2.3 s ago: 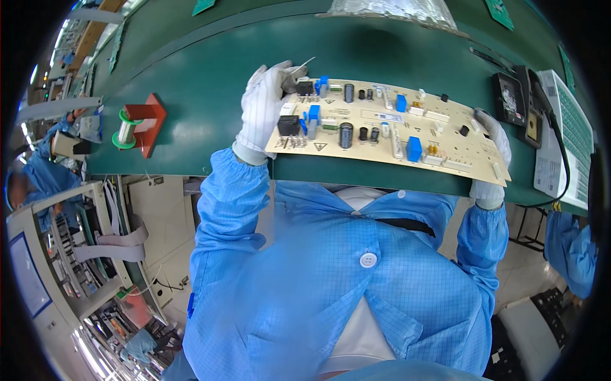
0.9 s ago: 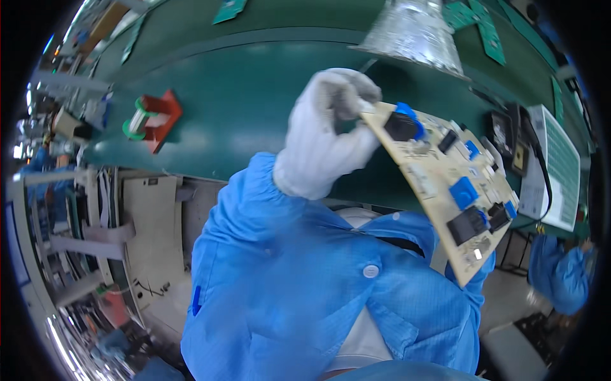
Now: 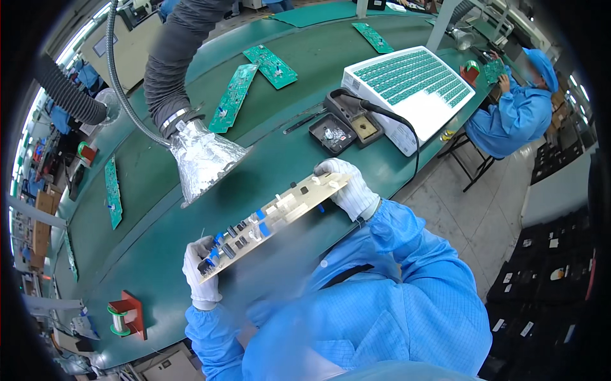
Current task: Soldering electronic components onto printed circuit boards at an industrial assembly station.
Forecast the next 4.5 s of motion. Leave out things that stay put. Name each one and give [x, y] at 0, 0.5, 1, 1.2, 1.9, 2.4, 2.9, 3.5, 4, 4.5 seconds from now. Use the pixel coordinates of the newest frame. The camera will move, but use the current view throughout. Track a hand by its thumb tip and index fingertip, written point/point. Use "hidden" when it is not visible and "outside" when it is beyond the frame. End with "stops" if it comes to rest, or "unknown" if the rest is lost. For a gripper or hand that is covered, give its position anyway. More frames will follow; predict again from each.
single circuit board, green and cream: [274, 226] [271, 228] [281, 218] [283, 219] [288, 212] [289, 212] [279, 203] [183, 257] [154, 245] [143, 235]
single circuit board, green and cream: [267, 214] [264, 218] [272, 208] [273, 206] [280, 202] [279, 198] [274, 194] [223, 222] [200, 223] [189, 218]
strand of solder wire: [202, 234] [202, 234] [209, 229] [211, 231] [205, 231] [207, 230] [189, 229] [193, 335] hidden hidden
left hand: [213, 248]/[204, 255] [214, 247]/[205, 252] [219, 247]/[212, 237] [219, 249]/[211, 238] [216, 247]/[210, 245] [219, 243]/[211, 246] [209, 243]/[201, 239] [150, 314]/[147, 313] [141, 233]/[125, 257] [150, 223]/[119, 245]
right hand: [317, 185]/[318, 173] [316, 182]/[317, 173] [326, 178]/[321, 168] [329, 171]/[325, 163] [343, 156]/[331, 153] [337, 156]/[328, 150] [339, 159]/[333, 147] [247, 212]/[245, 180] [180, 211]/[162, 147] [205, 223]/[192, 210]

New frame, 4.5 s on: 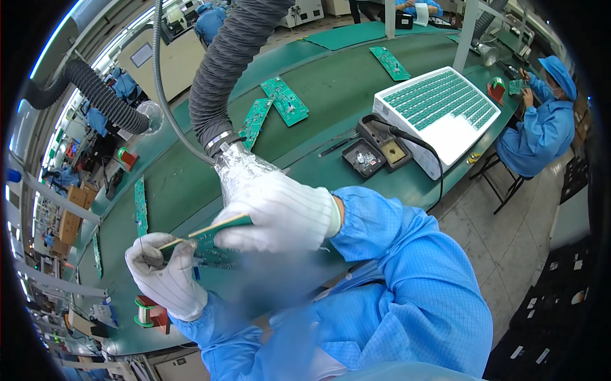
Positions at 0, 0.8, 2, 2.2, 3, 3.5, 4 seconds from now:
single circuit board, green and cream: [180, 250] [189, 268] [198, 257] [192, 241] [169, 204] [173, 173] [160, 194]
single circuit board, green and cream: [221, 238] [233, 238] [231, 238] [247, 224] [271, 219] [272, 204] [254, 210]
single green circuit board: [254, 122] [254, 122] [254, 122] [254, 122] [254, 122] [254, 122] [238, 118]
left hand: [186, 239]/[156, 255] [205, 243]/[183, 268] [197, 235]/[186, 256] [166, 229]/[160, 245] [152, 235]/[153, 236] [170, 199]/[163, 207] [221, 176]/[213, 173]
right hand: [235, 244]/[224, 232] [244, 248]/[255, 228] [240, 246]/[245, 232] [252, 230]/[245, 215] [292, 216]/[282, 192] [273, 221]/[260, 201] [256, 222]/[256, 204]

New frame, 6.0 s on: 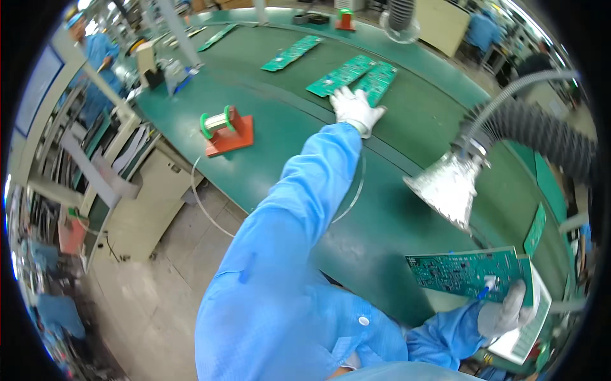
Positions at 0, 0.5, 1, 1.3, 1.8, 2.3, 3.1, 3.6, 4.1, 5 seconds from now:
single circuit board, green and cream: [468, 273] [436, 255] [311, 245] [299, 211] [261, 199] [229, 207] [245, 216] [364, 258] [450, 332] [472, 302]
single green circuit board: [376, 83] [375, 91] [357, 86] stops
strand of solder wire: [359, 186] [375, 201] [254, 195] [213, 217] [184, 241] [163, 268] [171, 259] [289, 194] [385, 268] [383, 270]
left hand: [383, 110]/[360, 94] [380, 126]/[364, 110] [254, 205]/[256, 206] [213, 232]/[237, 228] [200, 256]/[214, 247] [173, 270]/[189, 266] [182, 265]/[199, 260] [288, 219]/[300, 214] [377, 267]/[385, 257] [378, 269]/[371, 253]
right hand: [511, 287]/[523, 269] [494, 260]/[489, 250] [355, 273]/[367, 228] [374, 195]/[405, 181] [332, 158]/[348, 132] [270, 165]/[270, 142] [302, 172]/[290, 141] [468, 271]/[447, 254] outside/[487, 369] [508, 346]/[511, 332]

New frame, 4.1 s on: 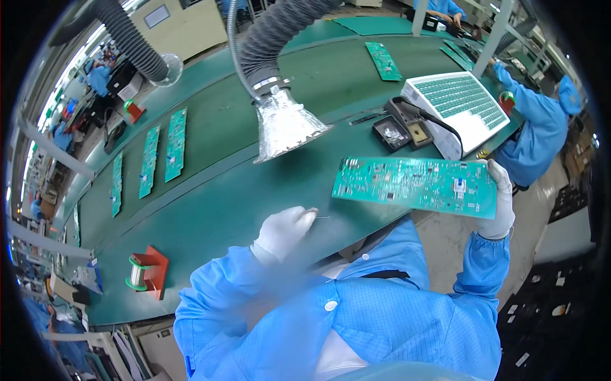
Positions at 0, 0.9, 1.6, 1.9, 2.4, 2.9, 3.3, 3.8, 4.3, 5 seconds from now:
single circuit board, green and cream: [415, 186] [400, 154] [327, 85] stops
double green circuit board panel: hidden [512, 92] [512, 92] [479, 115] [504, 105] [401, 223] [294, 206] [288, 206] stops
strand of solder wire: [322, 217] [325, 220] [317, 219] [322, 220] [312, 202] [301, 181] [221, 206] [215, 202] [256, 187] [307, 170]
small component with blue shaft: hidden hidden hidden hidden hidden hidden hidden hidden [374, 155] [324, 172]
small component with blue shaft: hidden hidden hidden hidden hidden hidden hidden hidden [372, 166] [315, 198]
left hand: [315, 224]/[312, 212] [322, 223]/[305, 222] [321, 227]/[303, 227] [320, 228]/[303, 230] [309, 234]/[306, 232] [322, 210]/[320, 201] [240, 215]/[240, 217] [218, 220]/[227, 222] [342, 223]/[341, 194] [327, 198]/[303, 191]
right hand: [493, 164]/[479, 162] [467, 133]/[456, 124] [390, 50]/[399, 43] [486, 114]/[488, 120] [532, 121]/[526, 115] [471, 156]/[460, 154] [472, 108]/[475, 106] [480, 116]/[481, 114] [389, 156]/[389, 150] [328, 180]/[322, 173]

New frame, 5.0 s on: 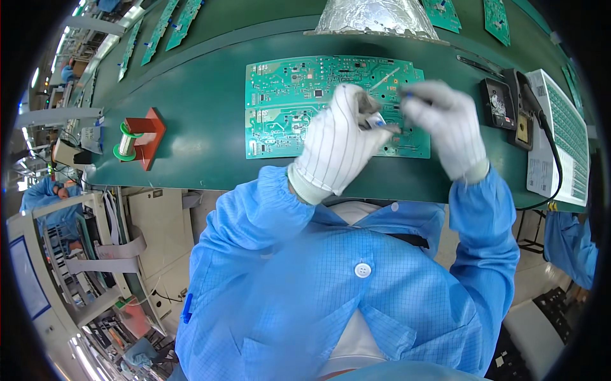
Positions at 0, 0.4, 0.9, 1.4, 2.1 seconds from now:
strand of solder wire: [384, 79] [376, 78] [394, 109] [419, 124] [420, 129]
small component with blue shaft: [406, 95] [394, 78] [391, 80] [389, 74] [389, 74]
small component with blue shaft: [376, 122] [358, 108] [377, 113] [395, 130] [395, 133]
left hand: [392, 130]/[365, 104] [376, 119]/[357, 99] [371, 119]/[371, 105] [385, 134]/[397, 123] [386, 134]/[399, 123]
right hand: [406, 109]/[402, 94] [401, 83]/[401, 71] [394, 86]/[395, 70] stops

